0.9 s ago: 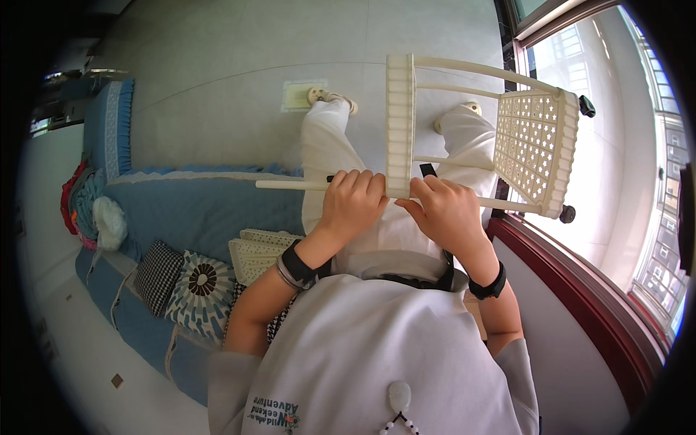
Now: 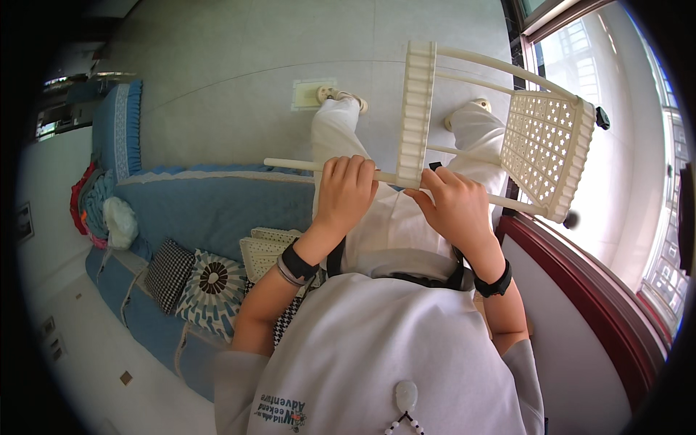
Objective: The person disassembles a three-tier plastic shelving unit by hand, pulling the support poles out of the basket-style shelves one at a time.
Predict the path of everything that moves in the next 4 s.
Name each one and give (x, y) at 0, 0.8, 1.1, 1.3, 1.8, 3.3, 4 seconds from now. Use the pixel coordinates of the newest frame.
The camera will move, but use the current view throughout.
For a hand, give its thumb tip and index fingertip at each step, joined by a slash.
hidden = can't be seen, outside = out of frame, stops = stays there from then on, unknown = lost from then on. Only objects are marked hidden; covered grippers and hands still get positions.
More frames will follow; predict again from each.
cream plastic shelving unit with wheels: (492, 133) (513, 133) (513, 149) (494, 150) (485, 142) (429, 117) (444, 77)
cream plastic support pole: (324, 167) (250, 209) hidden hidden hidden hidden hidden
left hand: (377, 175)/(373, 169) (258, 212)/(246, 205) (268, 236)/(254, 224) (294, 172)/(290, 155) (427, 133)/(432, 112) (385, 200)/(389, 193) (373, 151)/(386, 142)
right hand: (411, 196)/(430, 191) (448, 179)/(470, 184) (427, 208)/(447, 204) (413, 214)/(429, 206) (444, 212)/(452, 201) (409, 191)/(419, 186) (421, 141)/(441, 147)

